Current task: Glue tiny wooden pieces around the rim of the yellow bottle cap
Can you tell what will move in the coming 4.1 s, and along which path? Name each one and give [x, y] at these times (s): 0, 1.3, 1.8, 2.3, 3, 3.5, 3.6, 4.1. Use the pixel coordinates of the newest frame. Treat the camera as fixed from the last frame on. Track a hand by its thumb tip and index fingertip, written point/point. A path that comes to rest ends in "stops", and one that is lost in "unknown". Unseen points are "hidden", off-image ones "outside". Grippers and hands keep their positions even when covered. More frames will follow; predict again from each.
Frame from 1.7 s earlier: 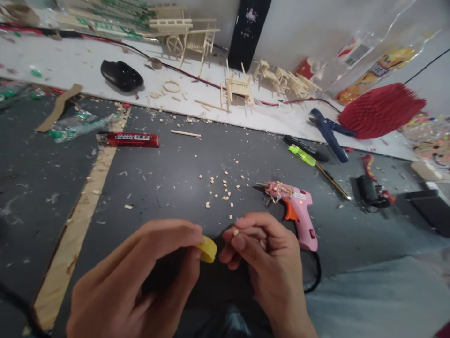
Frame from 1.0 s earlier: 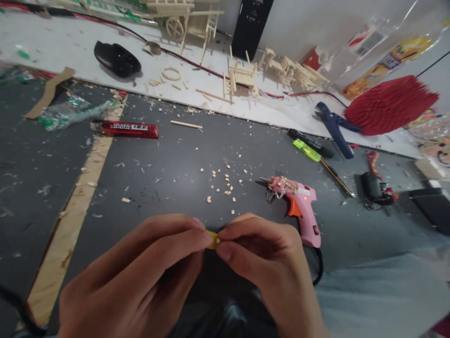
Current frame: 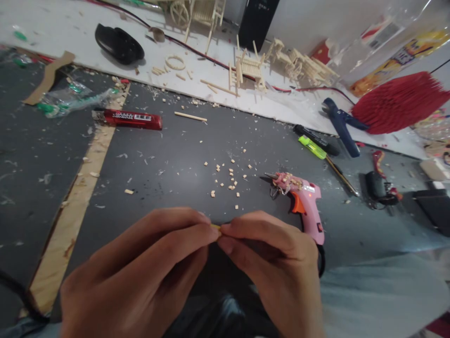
yellow bottle cap: [217, 230] [221, 236] [221, 237] [219, 242] [220, 245] [220, 246] [220, 243] [219, 241]
left hand: [187, 234]/[212, 236] [193, 233]/[214, 237] [195, 236]/[214, 240] [208, 232]/[218, 235] [211, 231]/[222, 233] [206, 233]/[220, 235] [206, 232]/[221, 230] [205, 229]/[227, 229]
right hand: [211, 237]/[214, 239] [222, 236]/[222, 246] [222, 241]/[223, 249] [225, 225]/[227, 228] [221, 233]/[226, 243] [218, 236]/[225, 241] [219, 240]/[222, 238] [259, 233]/[256, 238]

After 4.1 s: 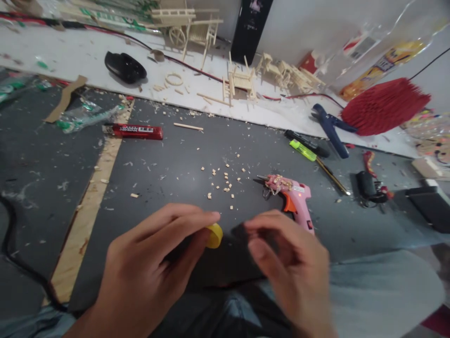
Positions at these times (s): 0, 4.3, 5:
yellow bottle cap: [214, 236] [234, 253] [237, 258]
left hand: [201, 226]/[220, 225] [221, 238]/[229, 234] [236, 245]/[238, 252]
right hand: [250, 228]/[248, 233] [332, 202]/[314, 198] [234, 161]/[229, 170]

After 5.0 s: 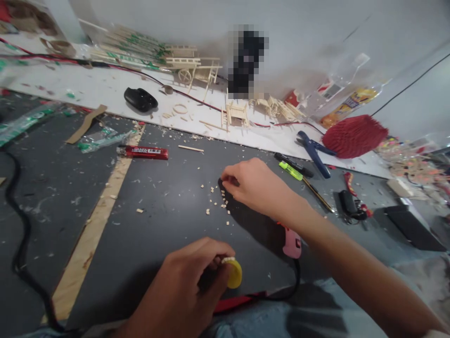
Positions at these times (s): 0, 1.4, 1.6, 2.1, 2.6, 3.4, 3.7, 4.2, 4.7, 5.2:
yellow bottle cap: [233, 273] [230, 266] [230, 266] [229, 259] [228, 263] stops
tiny wooden piece: hidden [253, 223] [252, 226] [240, 264] [230, 264] hidden hidden [230, 256] stops
left hand: [231, 260]/[233, 268] [220, 253]/[233, 256] [219, 254]/[232, 256] [214, 250]/[224, 260] [212, 250]/[231, 267] [214, 252]/[230, 266] [214, 252]/[230, 266] [210, 249]/[225, 258] [234, 264]/[237, 261] [217, 253]/[228, 263]
right hand: [230, 180]/[226, 188] [239, 242]/[254, 218] [238, 244]/[253, 226] [234, 274]/[234, 275] [225, 277]/[228, 274] [219, 279]/[227, 271] [219, 282]/[228, 271] [222, 265]/[233, 261] [224, 261]/[228, 267] [226, 260]/[227, 266]

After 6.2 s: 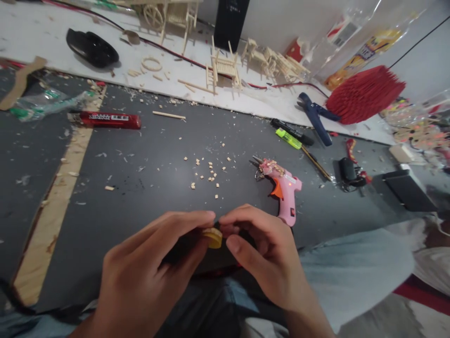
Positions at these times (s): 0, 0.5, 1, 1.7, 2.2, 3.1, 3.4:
yellow bottle cap: [213, 238] [213, 238] [212, 238] [207, 239] [137, 280] [184, 217] [200, 199]
tiny wooden piece: [219, 232] [219, 232] [217, 233] [214, 235] [155, 265] hidden hidden
left hand: [198, 228]/[213, 226] [197, 228]/[217, 227] [196, 233]/[222, 239] [194, 234]/[216, 237] [146, 246]/[180, 242] [203, 208]/[202, 203] [212, 192]/[211, 188]
right hand: [220, 238]/[215, 232] [224, 232]/[218, 238] [225, 233]/[217, 244] [233, 235]/[230, 244] [306, 130]/[308, 157] [306, 164]/[306, 174] [271, 200]/[276, 204]

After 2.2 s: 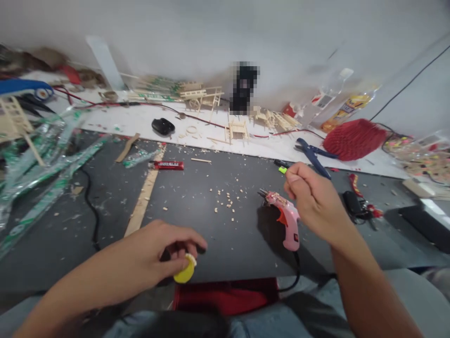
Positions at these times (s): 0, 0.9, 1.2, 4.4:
yellow bottle cap: [184, 270] [211, 232] [220, 221] [247, 241]
pink hot glue gun: [287, 214] [287, 214] [287, 214] [302, 247]
left hand: [188, 249]/[210, 249] [224, 225]/[222, 223] [229, 216]/[228, 213] [242, 232]/[248, 234]
right hand: [288, 176]/[292, 193] [300, 197]/[303, 204] [280, 228]/[285, 233] [287, 252]/[292, 257]

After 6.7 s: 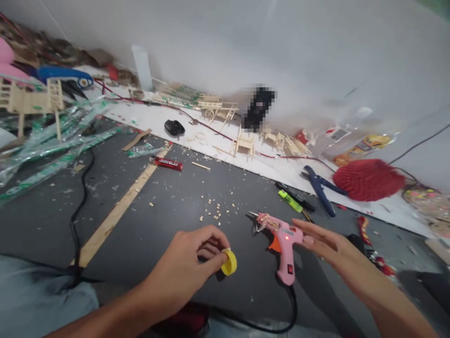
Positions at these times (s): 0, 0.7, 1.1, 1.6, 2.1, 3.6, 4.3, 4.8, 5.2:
yellow bottle cap: [229, 262] [203, 213] [204, 216] [208, 229] [216, 235] [221, 238] stops
pink hot glue gun: [283, 239] [277, 260] [277, 260] [277, 260] [277, 260] [277, 260] hidden hidden hidden
tiny wooden piece: hidden [205, 198] [205, 202] [210, 215] [217, 221] hidden hidden hidden hidden
tiny wooden piece: hidden hidden hidden [247, 222] [235, 219] [224, 233] stops
left hand: [229, 254]/[228, 255] [202, 203]/[202, 202] [201, 206]/[205, 206] [203, 220]/[208, 220] [206, 223]/[215, 229] [196, 256]/[215, 239] [194, 243]/[209, 240] unknown
right hand: [297, 230]/[288, 221] [244, 200]/[238, 206] [234, 203]/[235, 211] [247, 224]/[243, 226] [229, 223]/[236, 219] [209, 255]/[224, 230] [212, 240]/[221, 240] [214, 234]/[217, 244] [215, 237]/[220, 247]

